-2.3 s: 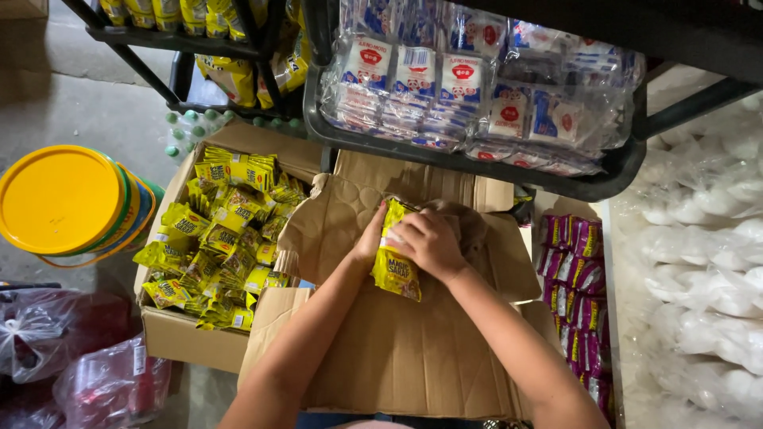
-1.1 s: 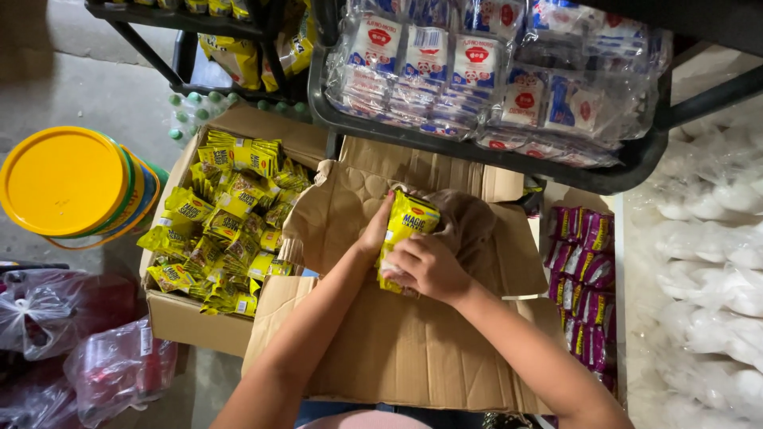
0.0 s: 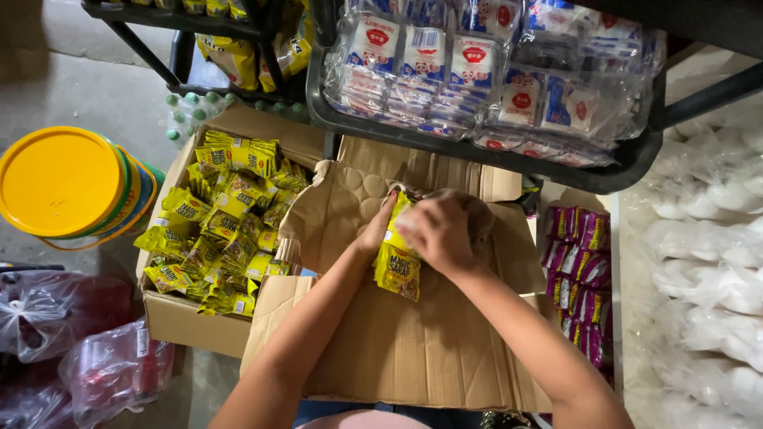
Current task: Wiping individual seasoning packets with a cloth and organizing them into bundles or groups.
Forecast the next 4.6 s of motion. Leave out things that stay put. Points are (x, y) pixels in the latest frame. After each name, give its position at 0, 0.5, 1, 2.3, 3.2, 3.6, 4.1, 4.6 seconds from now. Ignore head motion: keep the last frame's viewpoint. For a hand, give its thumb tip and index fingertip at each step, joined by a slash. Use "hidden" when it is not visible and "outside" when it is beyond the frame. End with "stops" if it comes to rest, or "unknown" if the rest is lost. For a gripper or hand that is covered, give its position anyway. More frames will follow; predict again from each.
bundle of yellow Magic Sarap packets: (399, 247) (408, 243) (419, 213) (423, 231) (427, 239) (423, 233) (417, 233) (411, 232)
brownish-pink wiping cloth: (469, 218) (457, 218) (465, 211) (449, 206) (448, 208) (440, 204) (447, 207) (454, 210)
left hand: (392, 193)/(422, 214) (390, 193)/(426, 207) (422, 243)/(420, 165) (422, 257)/(433, 195) (422, 262)/(442, 210) (419, 258)/(439, 207) (418, 254)/(435, 198) (419, 255)/(435, 202)
right hand: (396, 228)/(409, 218) (426, 190)/(428, 183) (473, 186)/(468, 182) (432, 193)/(443, 191) (453, 196)/(455, 199) (437, 210)/(448, 203) (430, 228)/(438, 214) (413, 234)/(425, 222)

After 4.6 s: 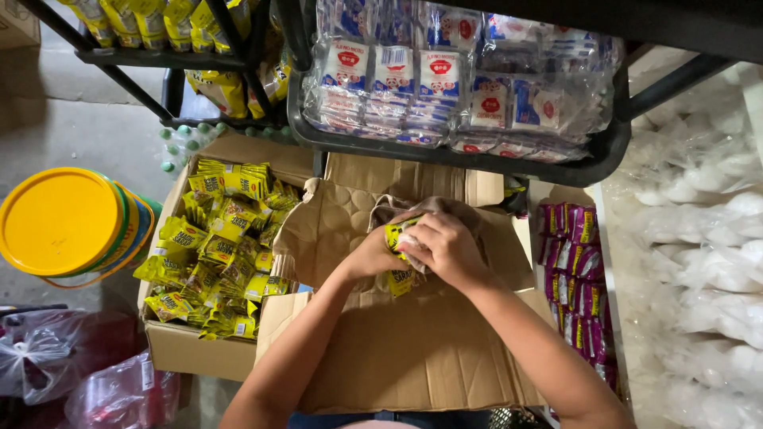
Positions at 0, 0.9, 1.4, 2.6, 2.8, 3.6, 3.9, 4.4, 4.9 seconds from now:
bundle of yellow Magic Sarap packets: (401, 244) (388, 248) (402, 270) (394, 259) (400, 251) (380, 245) (376, 239) (365, 260) (364, 266)
brownish-pink wiping cloth: (436, 220) (459, 227) (435, 216) (451, 240) (458, 249) (494, 269) (535, 282) (476, 287) (458, 277)
left hand: (410, 266)/(422, 214) (378, 210)/(403, 215) (398, 227)/(424, 237) (395, 216)/(416, 235) (394, 211)/(416, 227) (368, 215)/(396, 217) (351, 209)/(393, 217) (329, 198)/(403, 199) (363, 217)/(421, 210)
right hand: (399, 247)/(410, 234) (501, 198)/(495, 193) (430, 210)/(441, 210) (501, 259)/(494, 249) (501, 273)/(498, 265) (571, 273)/(558, 272) (697, 330)/(678, 281) (530, 244)/(509, 239) (477, 280)/(479, 220)

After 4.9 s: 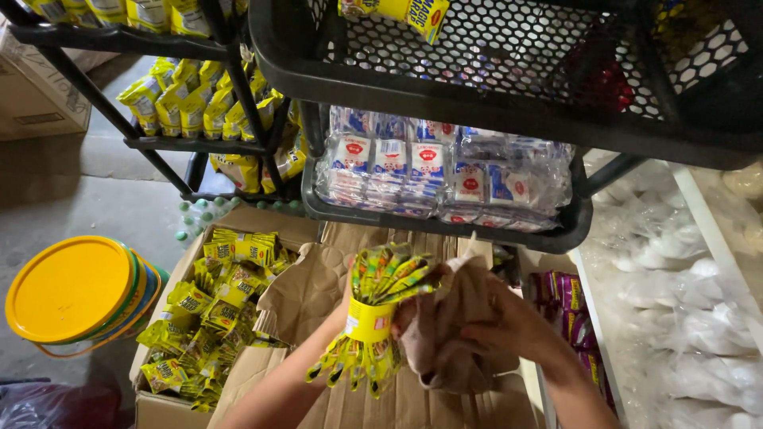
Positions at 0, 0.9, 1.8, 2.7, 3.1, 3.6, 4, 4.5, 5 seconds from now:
bundle of yellow Magic Sarap packets: (371, 318) (368, 272) (386, 280) (404, 293) (404, 296) (407, 296) (405, 285) (432, 242) (464, 288)
brownish-pink wiping cloth: (453, 328) (484, 267) (419, 305) (443, 280) (426, 289) (439, 282) (444, 277) (467, 248) (512, 281)
left hand: (371, 274)/(420, 270) (368, 239)/(400, 229) (394, 276)/(403, 259) (393, 272)/(416, 266) (394, 267)/(413, 268) (401, 266)/(418, 266) (400, 254)/(416, 258) (453, 279)/(398, 211) (489, 315)/(433, 254)
right hand: (470, 330)/(470, 278) (461, 293)/(438, 253) (412, 319)/(422, 285) (446, 286)/(442, 267) (432, 283)/(425, 271) (434, 277)/(432, 265) (440, 266)/(439, 249) (474, 251)/(478, 238) (505, 329)/(514, 284)

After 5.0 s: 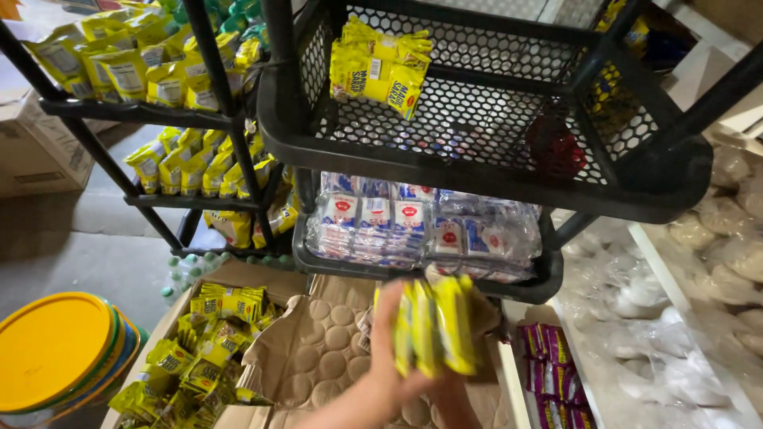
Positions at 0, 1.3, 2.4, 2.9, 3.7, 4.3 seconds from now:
bundle of yellow Magic Sarap packets: (432, 324) (455, 364) (442, 326) (412, 340) (414, 292) (390, 283)
brownish-pink wiping cloth: (477, 319) (479, 306) (471, 301) (469, 323) (409, 374) (398, 366)
left hand: (457, 351)/(401, 291) (461, 403)/(450, 326) (458, 359)/(427, 289) (419, 333)/(423, 280) (441, 349)/(399, 268) (414, 316)/(383, 262)
right hand: (472, 366)/(479, 322) (525, 382)/(494, 321) (519, 372)/(478, 318) (543, 333)/(494, 285) (419, 326)/(435, 298) (448, 357)/(422, 309)

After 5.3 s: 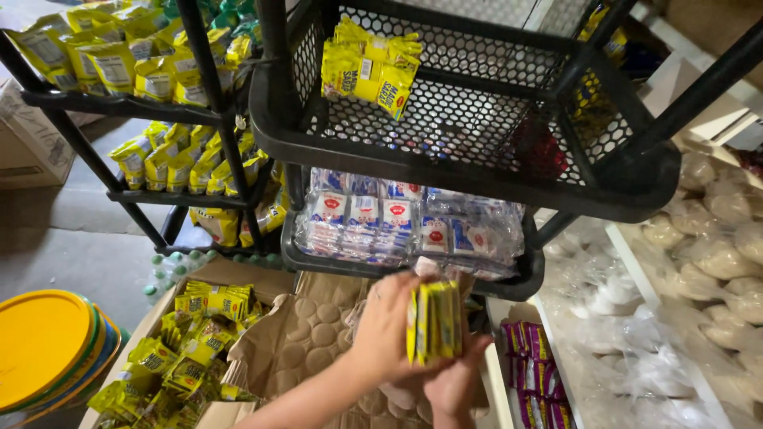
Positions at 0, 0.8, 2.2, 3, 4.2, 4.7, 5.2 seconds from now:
bundle of yellow Magic Sarap packets: (435, 321) (392, 286) (357, 275) (359, 286) (357, 343) (360, 316) (365, 317)
brownish-pink wiping cloth: (411, 369) (384, 367) (375, 363) (377, 368) (392, 351) (399, 309) (390, 323)
left hand: (449, 354)/(418, 276) (416, 326)/(392, 260) (339, 257)/(363, 252) (352, 277)/(366, 243) (368, 318)/(377, 310) (364, 296)/(371, 282) (356, 284)/(370, 279)
right hand: (488, 341)/(446, 307) (458, 345)/(424, 301) (422, 324)/(404, 289) (408, 325)/(409, 299) (371, 320)/(383, 305) (399, 298)/(411, 275) (390, 298)/(397, 289)

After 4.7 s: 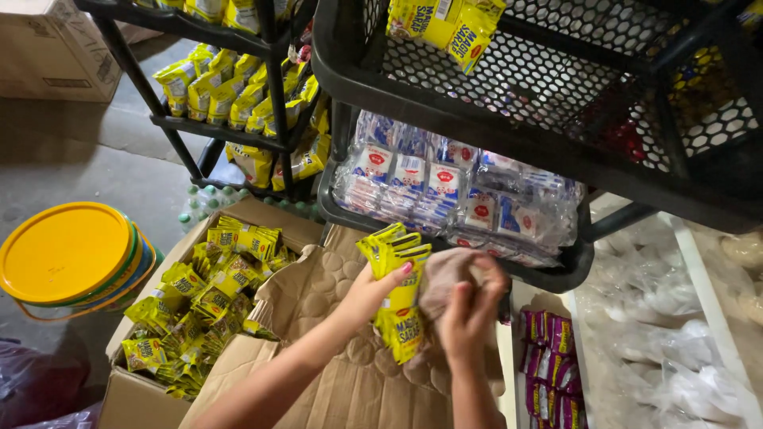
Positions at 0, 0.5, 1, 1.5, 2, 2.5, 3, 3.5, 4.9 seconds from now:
bundle of yellow Magic Sarap packets: (398, 290) (403, 291) (399, 287) (394, 278) (393, 259) (392, 246) (393, 244) (430, 300) (497, 223)
brownish-pink wiping cloth: (445, 292) (434, 304) (424, 323) (420, 330) (411, 334) (408, 335) (406, 331) (433, 364) (402, 344)
left hand: (406, 270)/(413, 256) (399, 256)/(413, 253) (398, 249)/(414, 246) (391, 240)/(406, 236) (401, 244)/(405, 230) (403, 243)/(406, 226) (406, 249)/(405, 224) (434, 283)/(443, 235) (451, 223)/(430, 113)
right hand: (447, 280)/(463, 258) (437, 278)/(445, 270) (410, 285)/(415, 278) (411, 294)/(419, 289) (398, 312)/(404, 302) (410, 302)/(414, 292) (415, 302)/(417, 297) (469, 284)/(465, 274) (551, 296)/(590, 181)

